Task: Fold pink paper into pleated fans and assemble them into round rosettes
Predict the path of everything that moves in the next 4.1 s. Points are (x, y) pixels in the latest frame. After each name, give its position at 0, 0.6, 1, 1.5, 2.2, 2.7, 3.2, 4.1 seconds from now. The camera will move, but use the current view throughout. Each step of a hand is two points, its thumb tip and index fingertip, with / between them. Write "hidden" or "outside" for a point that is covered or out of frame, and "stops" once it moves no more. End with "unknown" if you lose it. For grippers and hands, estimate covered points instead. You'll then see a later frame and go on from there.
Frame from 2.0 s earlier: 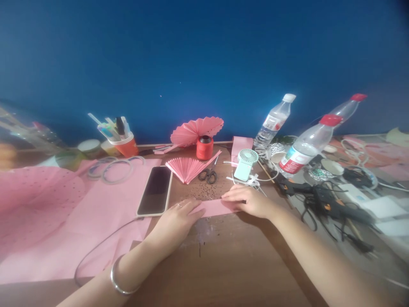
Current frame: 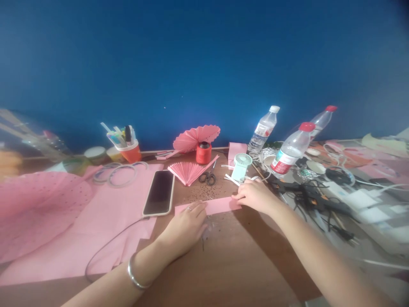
left hand: (204, 224)/(209, 211) (203, 223)/(203, 215) (190, 218)/(187, 205) (197, 213)/(195, 207) (187, 207)/(189, 211) (192, 215)/(199, 217) (195, 214)/(199, 217) unknown
right hand: (237, 199)/(238, 202) (207, 184)/(214, 197) (209, 184)/(215, 195) (213, 196)/(213, 197) (214, 198)/(212, 202) (219, 208)/(215, 211) (218, 211)/(215, 214) (221, 212)/(220, 217)

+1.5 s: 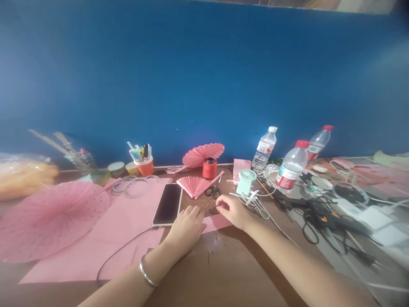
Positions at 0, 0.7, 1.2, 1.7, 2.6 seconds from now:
left hand: (204, 225)/(202, 219) (194, 219)/(196, 223) (199, 226)/(205, 229) (202, 225)/(205, 229) unknown
right hand: (219, 208)/(219, 209) (220, 211)/(218, 215) (225, 221)/(221, 223) (224, 224)/(221, 226) (227, 225)/(226, 230)

